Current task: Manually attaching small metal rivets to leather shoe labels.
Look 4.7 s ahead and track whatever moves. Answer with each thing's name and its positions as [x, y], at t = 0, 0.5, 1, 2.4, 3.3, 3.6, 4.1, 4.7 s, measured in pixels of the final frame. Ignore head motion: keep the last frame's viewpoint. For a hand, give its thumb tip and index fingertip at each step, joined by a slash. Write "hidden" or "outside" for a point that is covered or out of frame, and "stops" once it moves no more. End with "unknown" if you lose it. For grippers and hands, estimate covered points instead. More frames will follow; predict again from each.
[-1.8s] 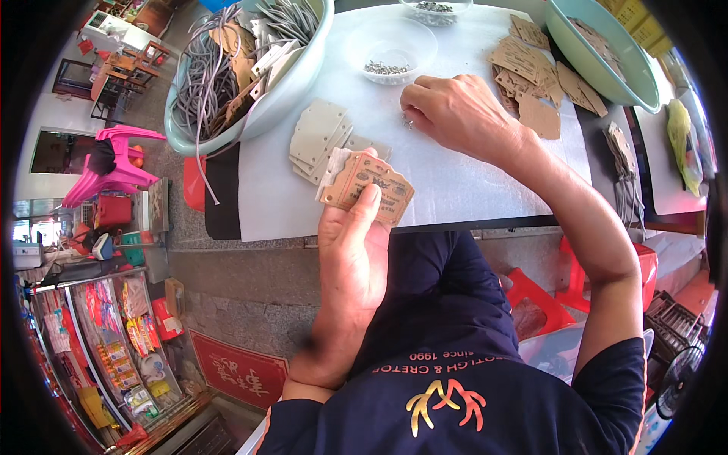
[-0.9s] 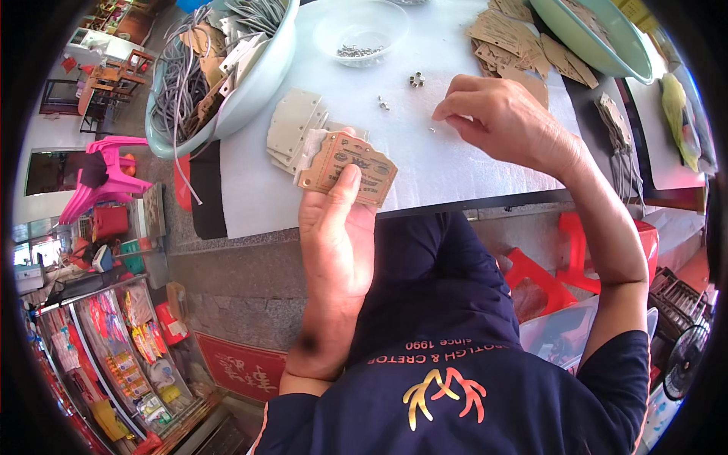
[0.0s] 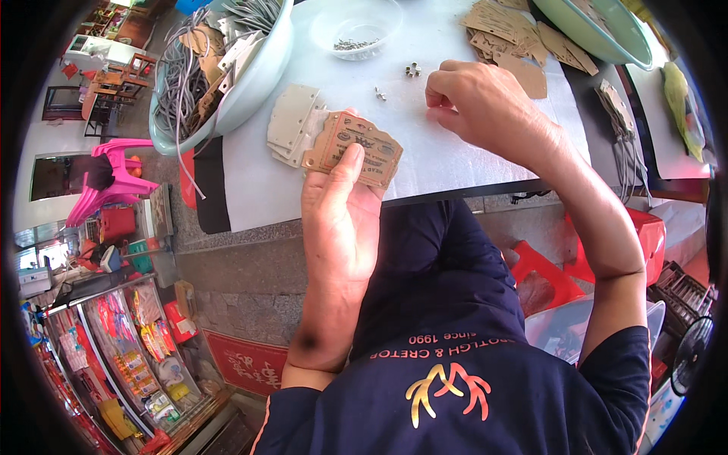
left hand: [351, 151]/[346, 113] [343, 140]/[337, 103] [345, 134]/[338, 92] [353, 138]/[342, 95] [353, 134]/[342, 93] [362, 136]/[354, 99] [377, 134]/[379, 98] [399, 133]/[398, 102]
right hand: [442, 107]/[445, 102] [439, 110]/[446, 106] [402, 143]/[400, 151] [408, 143]/[405, 153] [424, 117]/[415, 149] [418, 125]/[412, 152] [441, 132]/[442, 151] [455, 134]/[452, 142]

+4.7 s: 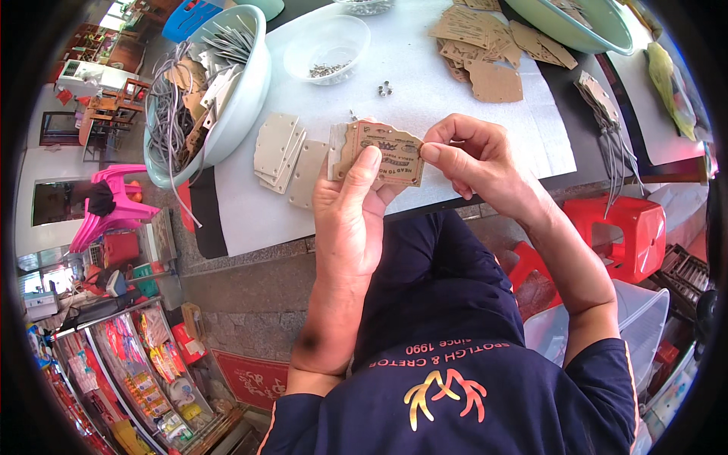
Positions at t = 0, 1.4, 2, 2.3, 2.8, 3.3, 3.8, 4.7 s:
small metal rivet: hidden hidden [406, 120] [413, 126] [432, 146] [421, 157] [419, 160] hidden
left hand: [371, 155]/[369, 124] [360, 157]/[364, 131] [361, 153]/[366, 127] [365, 153]/[367, 128] [368, 153]/[362, 124] [373, 154]/[367, 124] [376, 156]/[363, 125] [376, 160]/[351, 126]
right hand: [427, 149]/[427, 157] [393, 80]/[395, 76] [411, 116]/[409, 123] [419, 119]/[415, 128] [438, 143]/[433, 147] [425, 168]/[430, 164] [424, 167]/[435, 160] [424, 160]/[422, 148]

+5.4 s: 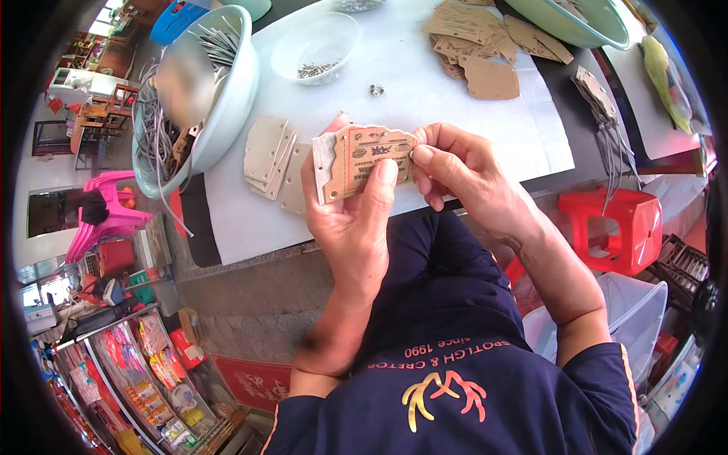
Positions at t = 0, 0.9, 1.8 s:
left hand: [385, 166]/[344, 122] [397, 156]/[386, 130] [403, 168]/[389, 135]

